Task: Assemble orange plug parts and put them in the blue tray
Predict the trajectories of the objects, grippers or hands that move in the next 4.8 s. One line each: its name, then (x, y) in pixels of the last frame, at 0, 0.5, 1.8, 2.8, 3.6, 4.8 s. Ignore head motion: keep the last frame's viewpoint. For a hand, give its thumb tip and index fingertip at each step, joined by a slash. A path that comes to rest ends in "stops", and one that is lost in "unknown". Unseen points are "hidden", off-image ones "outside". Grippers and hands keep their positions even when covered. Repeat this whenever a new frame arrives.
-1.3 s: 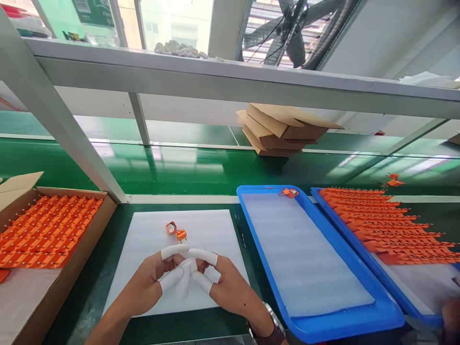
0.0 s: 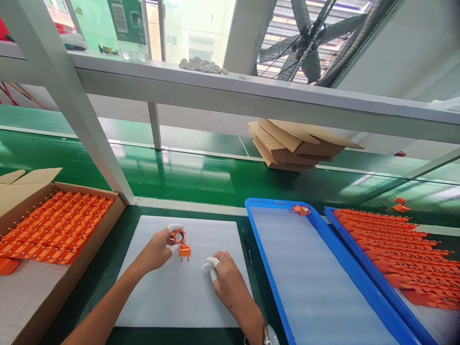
orange plug with wires: (182, 244) (186, 256) (190, 255) (185, 239) (185, 244) (187, 245)
white wiping cloth: (209, 267) (197, 252) (212, 236) (218, 237) stops
left hand: (181, 245)/(185, 231) (187, 252)/(190, 240) (188, 254)/(193, 241) (180, 239)/(181, 230) (182, 250)/(192, 238) (180, 246)/(188, 239)
right hand: (220, 270)/(207, 265) (198, 243)/(191, 243) (214, 232)/(209, 223) (195, 248)/(192, 236) (190, 252)/(192, 231) (188, 249)/(186, 241)

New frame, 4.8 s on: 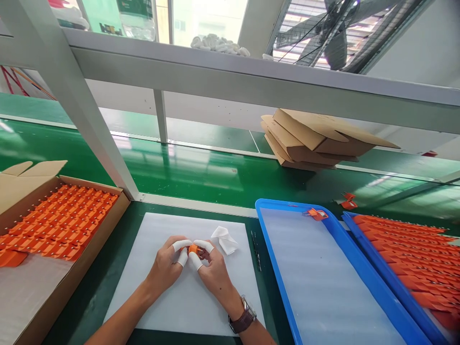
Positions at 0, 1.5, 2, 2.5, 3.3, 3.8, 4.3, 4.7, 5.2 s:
right hand: (193, 253)/(192, 245) (182, 279)/(181, 278) (191, 252)/(187, 244) (197, 250)/(190, 243) (196, 256)/(189, 249) (195, 255)/(187, 247) (195, 255)/(187, 246) (195, 255)/(186, 248) (192, 257)/(187, 246)

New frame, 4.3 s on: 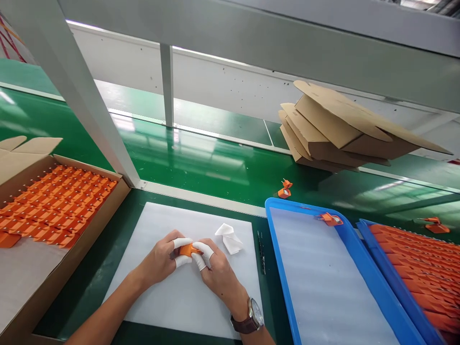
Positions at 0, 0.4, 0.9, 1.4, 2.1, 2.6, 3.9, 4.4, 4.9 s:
orange plug with wires: (188, 250) (189, 250) (190, 253) (184, 243) (186, 239) (186, 242) stops
white wiping cloth: (229, 239) (229, 239) (229, 239) (214, 243) (194, 255) (198, 251) (212, 251) stops
orange plug with wires: (285, 189) (285, 189) (285, 189) (285, 189) (285, 189) (285, 189) (208, 169) (277, 192) (285, 204)
left hand: (189, 256)/(196, 242) (190, 255)/(196, 242) (189, 257)/(195, 246) (190, 251)/(190, 233) (191, 252)/(190, 235) (191, 254)/(191, 236) (183, 256)/(191, 233) (179, 259)/(188, 238) (178, 253)/(187, 232)
right hand: (198, 255)/(190, 245) (197, 255)/(188, 247) (195, 259)/(190, 245) (222, 249)/(209, 242) (202, 259)/(190, 251) (208, 253)/(196, 243) (203, 179)/(206, 172) (268, 198)/(267, 190) unknown

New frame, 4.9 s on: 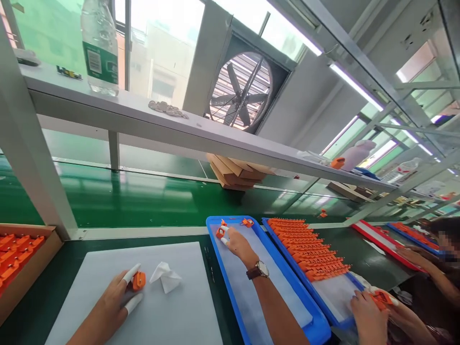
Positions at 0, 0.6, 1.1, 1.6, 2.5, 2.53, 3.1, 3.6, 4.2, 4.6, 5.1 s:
orange plug with wires: (139, 281) (140, 277) (140, 277) (140, 273) (133, 274) (133, 274) (132, 274) (137, 276) (142, 280) (136, 273) (138, 276)
white wiping cloth: (166, 277) (161, 270) (151, 278) (151, 280) (156, 277) (155, 277) (151, 284) (153, 281) (161, 271) (155, 281) (156, 280)
orange plug with wires: (214, 217) (220, 227) stops
left hand: (130, 296)/(140, 268) (137, 288)/(146, 265) (141, 284)/(146, 268) (139, 280)/(141, 265) (139, 276)/(133, 267) (139, 276)/(134, 267) (135, 276)/(132, 263) (135, 281)/(142, 261) (137, 287)/(145, 267) (136, 281)/(137, 258) (141, 280)/(144, 258)

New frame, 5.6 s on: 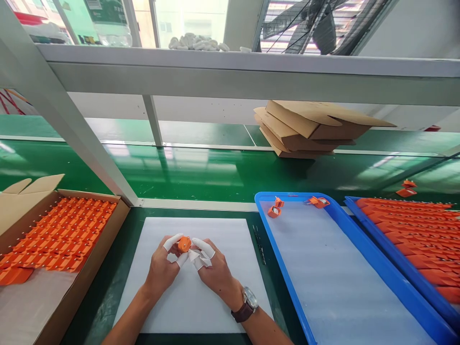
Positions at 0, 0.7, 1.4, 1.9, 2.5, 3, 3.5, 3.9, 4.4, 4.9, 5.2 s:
orange plug with wires: (184, 244) (181, 246) (184, 247) (185, 252) (186, 247) (187, 244) (179, 250) (6, 276) (21, 275) (30, 272) (29, 272)
white wiping cloth: (199, 258) (203, 251) (198, 258) (203, 252) (206, 244) (206, 249) (204, 253) (202, 251) stops
left hand: (184, 250)/(184, 235) (185, 249)/(185, 235) (185, 250)/(186, 237) (177, 256)/(190, 239) (185, 252)/(190, 238) (186, 251)/(188, 235) (171, 253)/(180, 248) outside (10, 278)/(19, 274) (18, 275)/(24, 272) (19, 273)/(21, 269)
right hand: (196, 254)/(192, 240) (201, 247)/(201, 234) (196, 252)/(190, 248) (200, 248)/(198, 245) (209, 242)/(205, 235) (208, 250)/(200, 247) (205, 248)/(198, 247) stops

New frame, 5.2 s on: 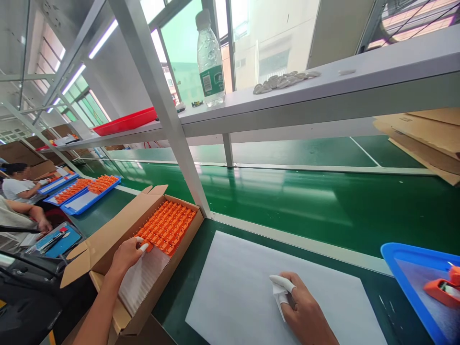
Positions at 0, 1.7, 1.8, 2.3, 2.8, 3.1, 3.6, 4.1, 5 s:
white wiping cloth: (279, 290) (308, 306) (308, 306) (308, 306) (313, 296) (304, 289) (292, 290) (302, 291) (322, 305)
orange plug with wires: (446, 287) (458, 299) outside (343, 306) (256, 267) (264, 274) (273, 274) (269, 274) (269, 284)
left hand: (144, 245)/(145, 242) outside outside (270, 322)/(285, 304) (270, 285)/(267, 269) (278, 290)/(273, 271) (283, 296)/(284, 278) (274, 290)/(277, 274) (270, 291)/(269, 271)
right hand: (281, 291)/(275, 289) (431, 303)/(441, 295) (430, 300)/(442, 296) (356, 341)/(327, 300) (313, 293)/(301, 292) (307, 299)/(296, 272) (306, 307)/(286, 279) (322, 307)/(296, 282) (277, 294)/(271, 282)

